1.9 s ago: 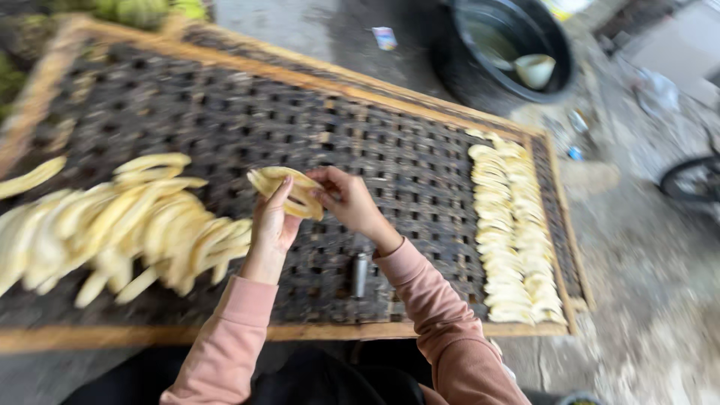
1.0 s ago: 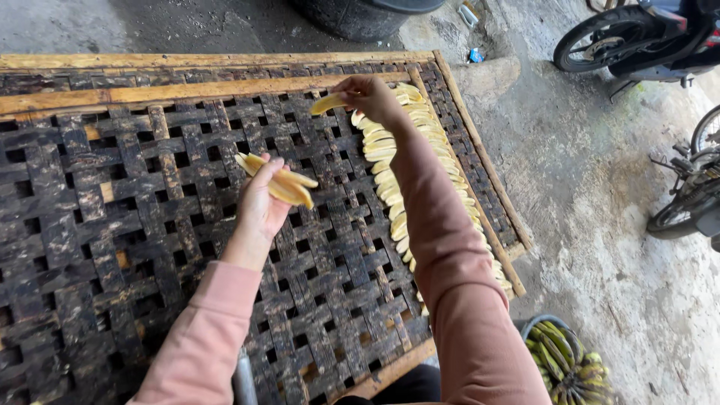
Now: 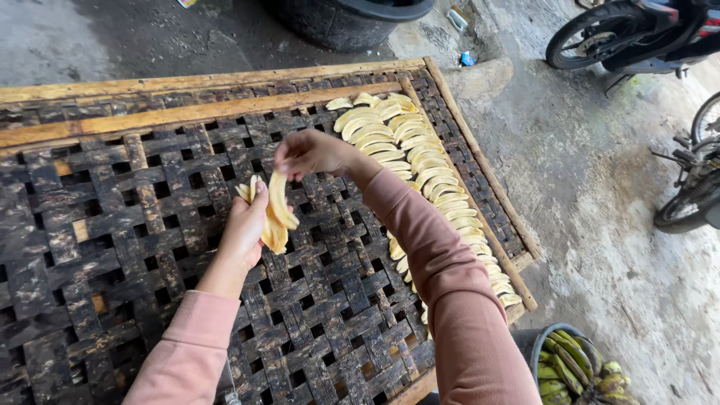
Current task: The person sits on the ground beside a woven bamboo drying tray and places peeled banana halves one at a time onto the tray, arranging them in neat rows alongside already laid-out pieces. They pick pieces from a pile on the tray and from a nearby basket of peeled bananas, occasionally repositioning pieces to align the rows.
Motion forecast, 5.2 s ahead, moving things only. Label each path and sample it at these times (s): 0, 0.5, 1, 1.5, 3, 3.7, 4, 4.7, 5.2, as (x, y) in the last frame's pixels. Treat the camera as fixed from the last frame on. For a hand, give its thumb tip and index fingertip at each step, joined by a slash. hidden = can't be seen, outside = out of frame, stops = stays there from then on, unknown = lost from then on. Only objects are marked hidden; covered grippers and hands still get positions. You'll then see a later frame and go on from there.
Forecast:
bunch of peeled banana slices: (268, 220) (206, 238) (191, 256) (171, 271) (151, 301) (155, 300) (294, 314) (331, 306) (366, 294)
peeled banana slice: (279, 200) (347, 108) (343, 110) (338, 122) hidden hidden (359, 119) hidden hidden
long peeled banana slice: hidden hidden hidden hidden hidden hidden hidden (387, 329) (424, 343)
left hand: (267, 186)/(274, 188) (212, 217)/(210, 210) (195, 235)/(191, 226) (177, 251)/(174, 243) (150, 278)/(153, 268) (157, 292)/(162, 266) (301, 315)/(302, 287) (335, 312)/(337, 301) (366, 303)/(366, 290)
right hand: (280, 167)/(277, 163) (359, 98)/(353, 89) (349, 103)/(349, 95) (328, 113)/(338, 109) (329, 88)/(362, 81) (317, 98)/(344, 84) (321, 287)/(305, 265) (414, 320)/(412, 318) (426, 325)/(419, 318)

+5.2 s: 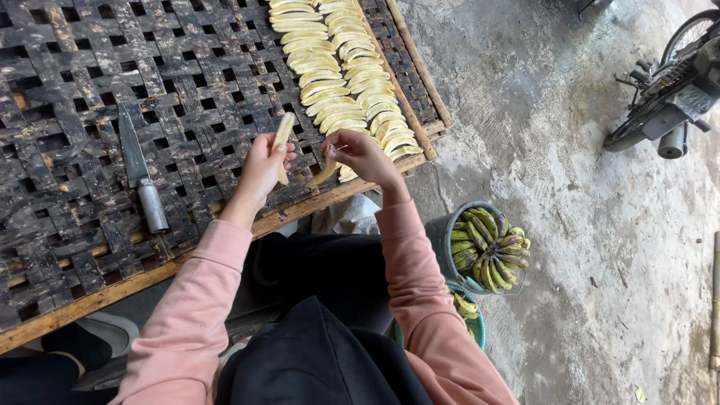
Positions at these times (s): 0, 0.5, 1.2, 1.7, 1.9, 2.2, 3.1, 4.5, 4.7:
bunch of peeled banana slices: (282, 141) (249, 147) (323, 171) (308, 181) (308, 180) hidden hidden hidden hidden
long peeled banana slice: (325, 171) (292, 202) (312, 191) (314, 189) stops
left hand: (282, 147)/(284, 140) (252, 150)/(252, 143) (316, 179)/(314, 167) (293, 206)/(283, 185) (291, 197)/(285, 178) (290, 187)/(286, 172) outside outside outside
right hand: (327, 156)/(322, 151) (285, 197)/(283, 189) (327, 172)/(328, 160) (326, 172)/(323, 168) (329, 173)/(325, 168) (315, 166)/(313, 158) outside outside outside

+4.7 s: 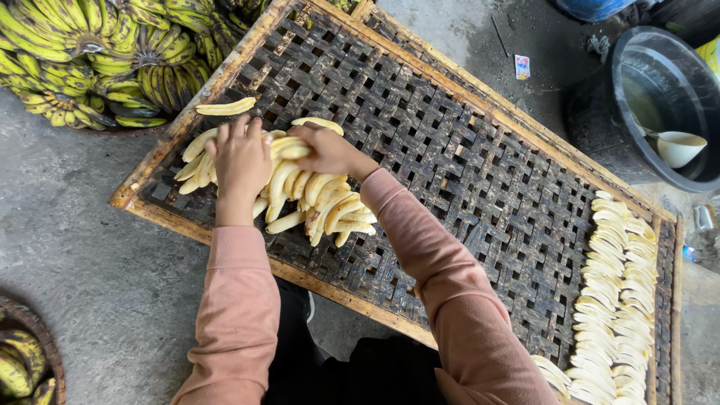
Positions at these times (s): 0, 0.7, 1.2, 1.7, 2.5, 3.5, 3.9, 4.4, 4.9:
bunch of peeled banana slices: (289, 149) (409, 158) (478, 253) (493, 294) (474, 314) (469, 318) (464, 308) (463, 310) (493, 320)
handful of peeled banana halves: hidden hidden (333, 139) (470, 292) hidden hidden hidden hidden hidden
peeled banana slice: hidden hidden hidden hidden (556, 338) (553, 375) (565, 380) stops
peeled banana slice: hidden hidden hidden hidden hidden (494, 314) (484, 297) (528, 342) (528, 348)
left hand: (268, 142)/(260, 125) (290, 154)/(270, 132) (339, 161)/(339, 146) (476, 331)/(474, 283) (481, 316)/(482, 307) (478, 329)/(477, 310) (473, 318)/(472, 297) (472, 318)/(472, 297) (499, 317)/(504, 311)
right hand: (297, 162)/(287, 134) (416, 144)/(399, 138) (492, 241)/(474, 227) (516, 291)/(510, 289) (520, 327)/(523, 317) (526, 354)/(524, 347) (469, 305)/(485, 288) (530, 336)/(531, 331) (533, 342)/(537, 330)

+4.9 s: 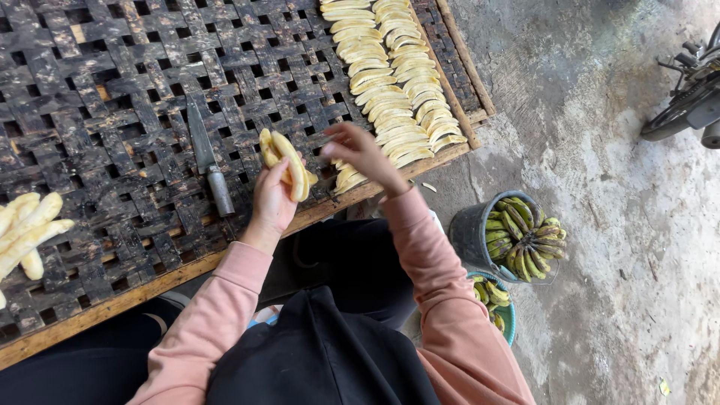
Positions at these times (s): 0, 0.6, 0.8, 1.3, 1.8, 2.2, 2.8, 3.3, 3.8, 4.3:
bunch of peeled banana slices: (286, 164) (299, 159) (280, 152) (285, 148) (279, 122) (319, 119) (296, 99) (292, 100) (272, 82) (313, 92)
peeled banana slice: hidden (316, 178) (332, 143) (341, 148) (343, 146) hidden hidden hidden hidden hidden
left hand: (283, 158)/(290, 146) (309, 156)/(303, 147) (290, 146)/(283, 140) (290, 141)/(282, 134) (291, 120)/(285, 111) (332, 129)/(319, 114) (306, 92)/(304, 92) (277, 80)/(294, 82) (266, 75)/(280, 72) (322, 98)/(316, 88)
right hand: (328, 151)/(327, 136) (310, 166)/(311, 150) (334, 144)/(333, 140) (344, 136)/(340, 133) (342, 126)/(339, 122) (342, 114)/(340, 104) (350, 116)/(341, 112) (321, 131)/(320, 118) (331, 100)/(325, 95) (339, 97)/(336, 84)

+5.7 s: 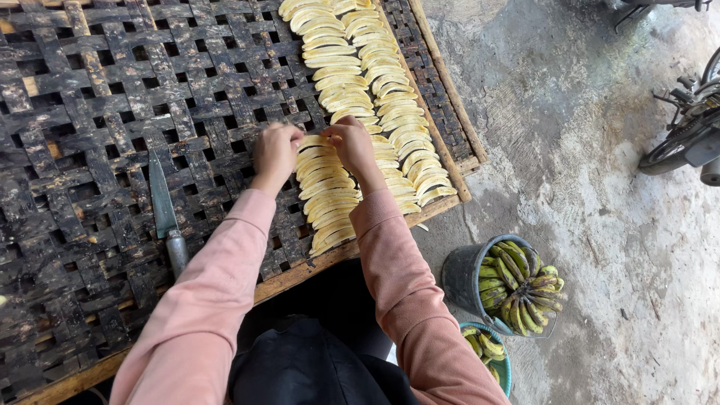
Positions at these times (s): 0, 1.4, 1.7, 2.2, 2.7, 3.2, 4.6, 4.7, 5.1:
bunch of peeled banana slices: hidden outside outside (50, 215) (206, 197) (235, 182) (222, 170) (219, 171) (202, 174)
peeled banana slice: hidden hidden hidden hidden (274, 136) (304, 135) (305, 127) (305, 127) hidden
peeled banana slice: hidden hidden hidden hidden hidden (264, 169) (302, 120) (302, 120) hidden
peeled banana slice: hidden hidden hidden hidden hidden hidden (237, 159) (241, 159) (288, 113)
left hand: (303, 137)/(305, 137) outside outside (45, 203)/(64, 189) (222, 186)/(210, 177) (247, 175)/(247, 163) (241, 162)/(229, 151) (238, 162)/(226, 152) (213, 164)/(207, 148)
right hand: (330, 142)/(324, 133) outside outside (54, 207)/(40, 189) (286, 135)/(271, 124) (303, 120)/(304, 115) (238, 163)/(237, 150) (243, 156)/(237, 145) (286, 112)/(281, 109)

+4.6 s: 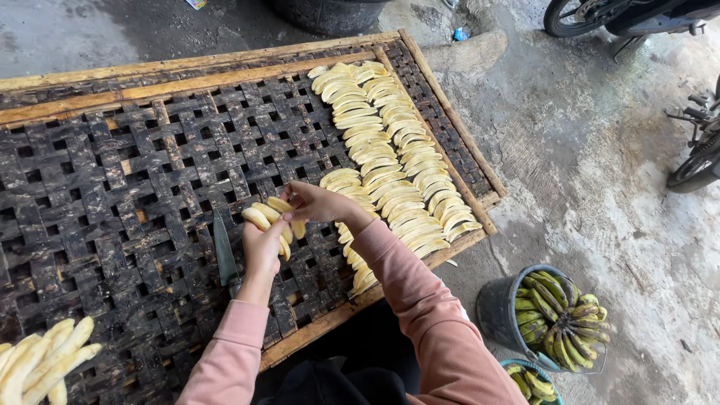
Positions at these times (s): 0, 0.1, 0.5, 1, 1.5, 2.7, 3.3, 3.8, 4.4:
bunch of peeled banana slices: (270, 223) (267, 224) (254, 228) (276, 217) (264, 224) (311, 153) (322, 142) (323, 150) hidden
peeled banana slice: (290, 214) (294, 213) (325, 170) (325, 174) (325, 174) hidden hidden hidden hidden
peeled banana slice: hidden hidden hidden (294, 203) (331, 163) (334, 168) hidden hidden hidden
short peeled banana slice: hidden hidden hidden (310, 229) (310, 229) (327, 156) (329, 157) hidden hidden
left hand: (286, 214)/(275, 206) (283, 215)/(272, 207) (263, 218)/(257, 205) (282, 205)/(288, 198) (272, 213)/(272, 206) (315, 156)/(310, 153) (320, 147)/(310, 124) (323, 158)/(316, 142) outside
right hand: (285, 216)/(283, 205) (289, 209)/(283, 201) (320, 168)/(315, 166) (300, 181)/(296, 180) (336, 173)/(336, 160) (337, 156)/(336, 150) (329, 134)/(328, 129) (331, 141)/(321, 142) (171, 245)/(154, 230)

